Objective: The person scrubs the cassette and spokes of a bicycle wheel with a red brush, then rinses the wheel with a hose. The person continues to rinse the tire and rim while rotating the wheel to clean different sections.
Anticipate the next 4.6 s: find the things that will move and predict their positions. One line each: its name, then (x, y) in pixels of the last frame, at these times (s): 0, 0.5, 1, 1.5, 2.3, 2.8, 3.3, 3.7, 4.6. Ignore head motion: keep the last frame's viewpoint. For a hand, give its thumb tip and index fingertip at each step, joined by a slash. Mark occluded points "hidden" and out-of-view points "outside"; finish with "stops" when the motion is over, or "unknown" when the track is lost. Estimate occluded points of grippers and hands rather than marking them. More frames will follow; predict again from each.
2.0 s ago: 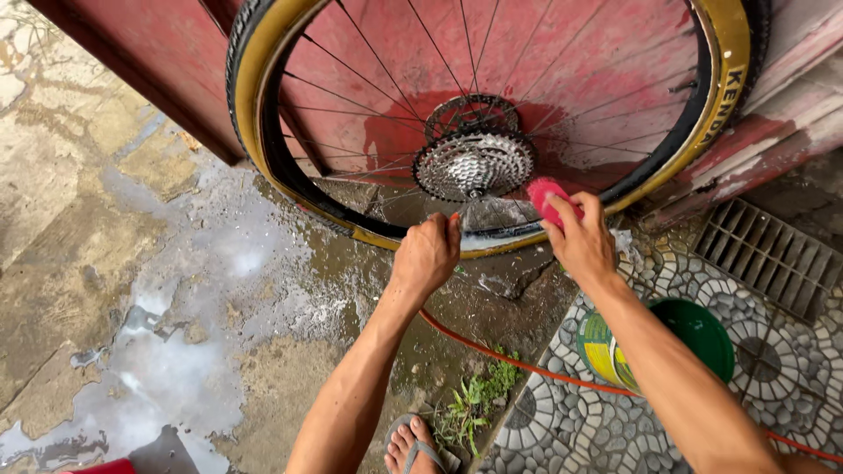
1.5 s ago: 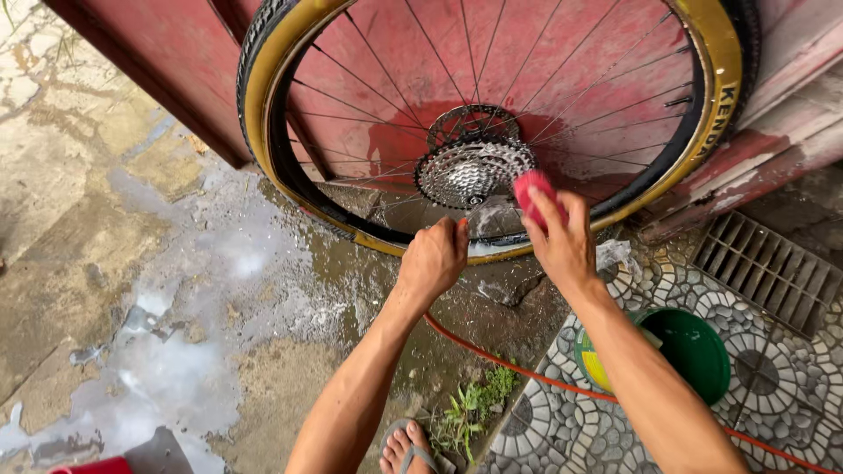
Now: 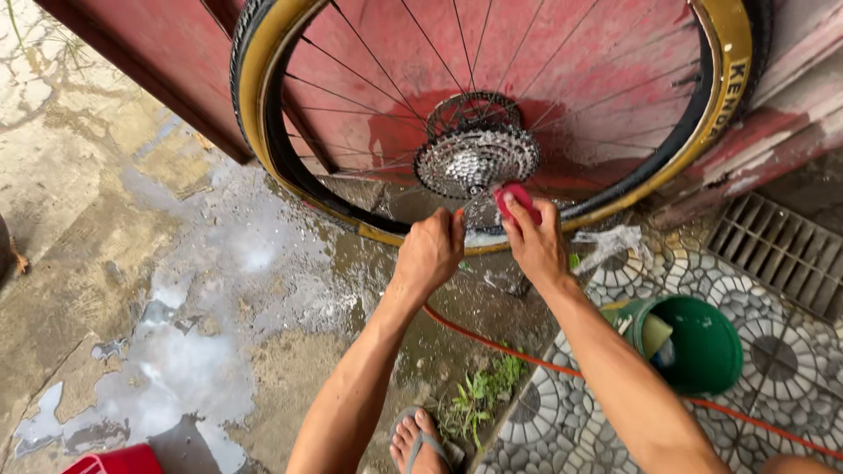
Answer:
red scrub brush: (515, 203) (489, 166) (467, 165) (467, 170) (462, 175) (476, 158) (523, 169) (523, 180) (493, 169)
right hand: (504, 218)/(508, 190) (489, 204)/(486, 175) (495, 194)/(464, 177) (496, 186)/(458, 177) (492, 194)/(460, 188) (500, 180)/(471, 171) (532, 192)/(512, 172) (515, 197)/(513, 170) (493, 200)/(490, 170)

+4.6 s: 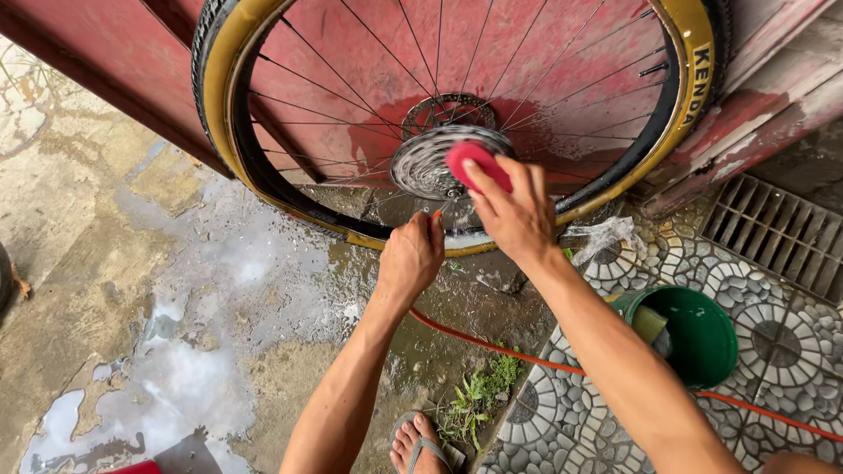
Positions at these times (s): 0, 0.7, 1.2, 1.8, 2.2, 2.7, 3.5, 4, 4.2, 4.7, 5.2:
red scrub brush: (477, 166) (494, 185) (533, 210) (629, 267) (649, 313) stops
orange hose: (507, 352) (510, 350) (510, 354) (519, 360) (546, 367) (560, 394) (580, 418) (501, 334) (516, 325) (511, 315) (536, 302)
left hand: (439, 215)/(429, 234) (434, 216)/(426, 233) (438, 220)/(429, 239) (457, 221)/(443, 239) (482, 224)/(466, 223) (533, 288)/(507, 259) (512, 281)/(487, 279) (437, 225)/(445, 229) (437, 212)/(446, 212) (425, 204)/(457, 231) (447, 259)/(401, 229)
right hand: (476, 197)/(469, 167) (492, 211)/(483, 184) (520, 232)/(527, 202) (639, 293)/(627, 252) (526, 218)/(523, 210) (492, 226)/(500, 257) (489, 252)/(479, 260) (467, 228)/(460, 223) (451, 240)/(442, 235) (452, 265)/(439, 263) (499, 230)/(487, 217)

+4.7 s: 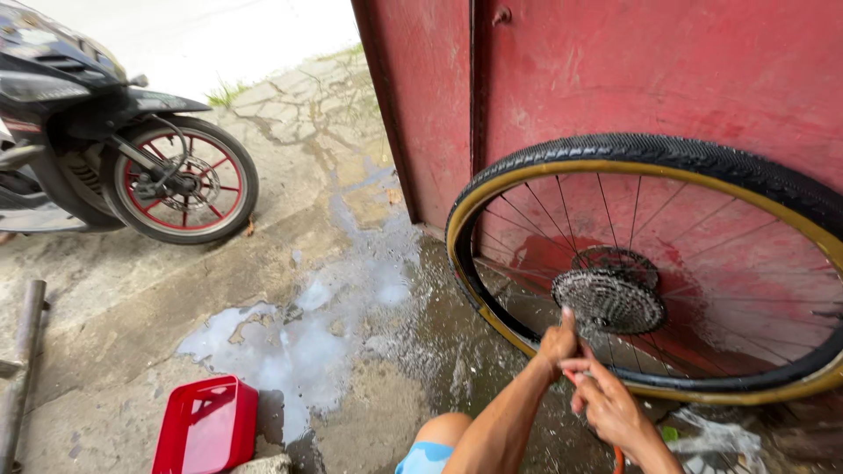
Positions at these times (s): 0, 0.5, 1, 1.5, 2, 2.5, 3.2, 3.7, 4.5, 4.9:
orange hose: (618, 458) (653, 463) (623, 458) outside outside outside outside outside outside outside
left hand: (570, 310)/(587, 349) (573, 369)/(540, 320) (576, 381)/(562, 345) (583, 385)/(571, 361) (584, 383)/(572, 362) (581, 389)/(570, 371) (574, 420)/(571, 394) (573, 421)/(570, 393) (563, 419)/(558, 392) (560, 419)/(555, 391)
right hand: (580, 378)/(566, 369) (644, 374)/(635, 356) (652, 350)/(649, 334) (638, 357)/(634, 342) (627, 367)/(619, 354) (658, 374)/(650, 360) (688, 423)/(680, 417) (662, 417)/(649, 406) (742, 435)/(734, 423) outside

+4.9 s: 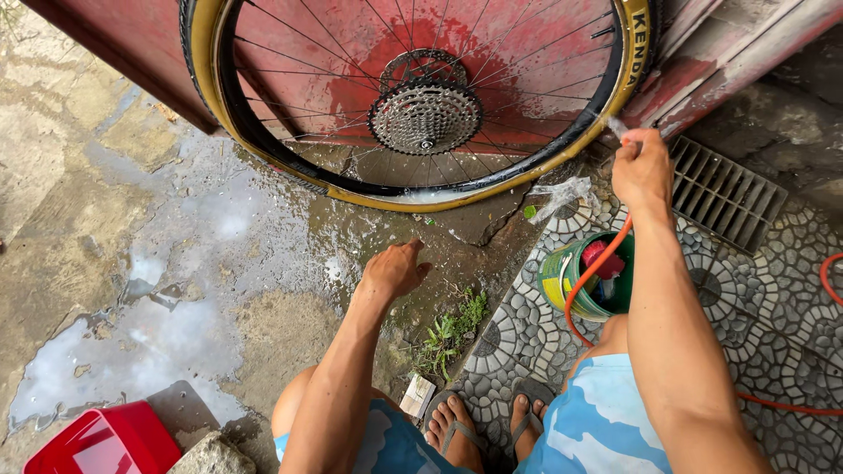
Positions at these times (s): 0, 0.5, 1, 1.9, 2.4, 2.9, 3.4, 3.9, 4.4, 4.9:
orange hose: (576, 290) (573, 262) (587, 250) (598, 237) (601, 236) (554, 229) (508, 172) (433, 219) (299, 165) (302, 173)
bicycle wheel with tan-wall tire: (427, 90) (427, 90) (427, 90) (427, 90) (427, 90) (427, 90) (427, 90) (427, 90) (416, 71) (412, 71)
left hand: (430, 266)/(419, 247) (432, 258)/(426, 238) (598, 4)/outside (613, 15)/(596, 32) outside outside/(521, 16) (238, 101)/(225, 112) (279, 147)/(247, 160) (289, 157)/(264, 159) (279, 171)/(266, 153)
right hand: (629, 146)/(630, 137) (612, 115)/(608, 103) (618, 89)/(617, 82) (649, 76)/(647, 68) (636, 82)/(631, 74) (533, 65)/(530, 58) outside (336, 127)/(321, 105) (304, 170)/(301, 158) (311, 177)/(308, 169)

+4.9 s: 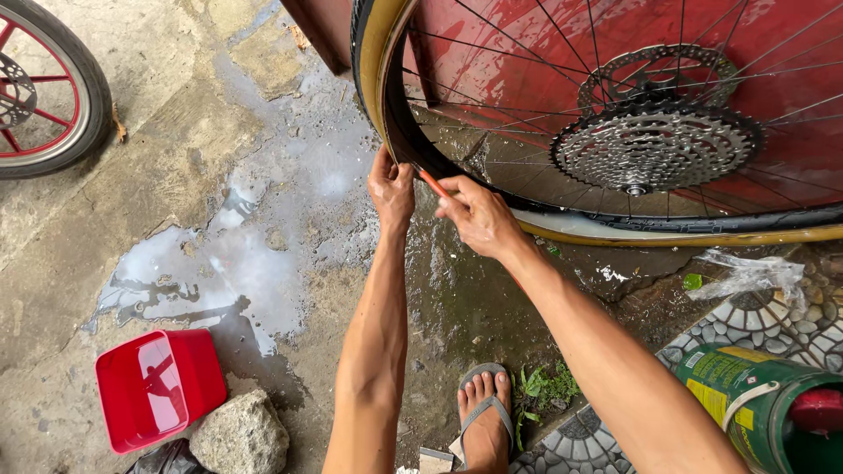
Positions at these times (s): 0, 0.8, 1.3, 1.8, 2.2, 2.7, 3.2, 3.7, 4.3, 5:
orange hose: (436, 187) (559, 329) (616, 372) (556, 250) (530, 233) (557, 241) (700, 441) (596, 251) outside outside
bicycle wheel with tan-wall tire: (655, 112) (656, 114) (656, 119) (666, 135) (664, 135) (670, 139) (691, 130) (803, 148) (714, 139) (726, 149)
left hand: (404, 164)/(395, 138) (398, 161)/(404, 148) (435, 176)/(422, 174) (481, 223)/(479, 212) (475, 220)/(476, 211) (481, 212)/(476, 204) (428, 183)/(430, 163) (438, 28)/outside (523, 209)/(493, 220) (517, 231)/(518, 220)
right hand: (447, 198)/(443, 182) (487, 223)/(486, 213) (596, 251)/(590, 244) (569, 259)/(567, 239) (535, 241)/(528, 230) (568, 246)/(551, 239) (685, 278)/(682, 266) (613, 266)/(610, 256) (609, 277)/(608, 256) (552, 257)/(548, 240)

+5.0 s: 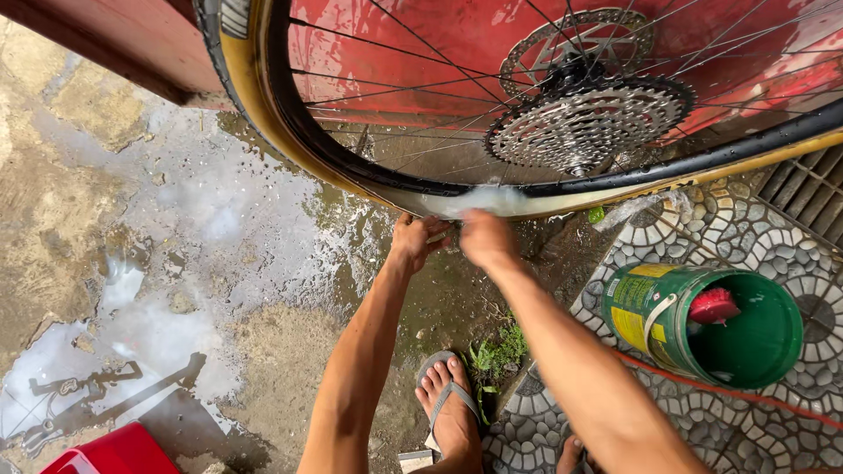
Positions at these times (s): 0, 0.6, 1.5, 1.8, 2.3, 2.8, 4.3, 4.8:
orange hose: (685, 381) (732, 400) (496, 211) (427, 217) (415, 212) (438, 214) (719, 398) (630, 338)
left hand: (430, 220)/(428, 207) (424, 222)/(426, 208) (424, 215)/(419, 207) (411, 215)/(412, 213) (402, 213)/(414, 210) (403, 214)/(412, 212) (405, 200)/(398, 200) (358, 193)/(346, 176)
right hand: (471, 233)/(462, 218) (506, 223)/(499, 222) (509, 216)/(500, 220) (448, 218)/(440, 215) (436, 214)/(427, 213) (450, 216)/(449, 219) (484, 229)/(463, 205) (615, 211)/(625, 191)

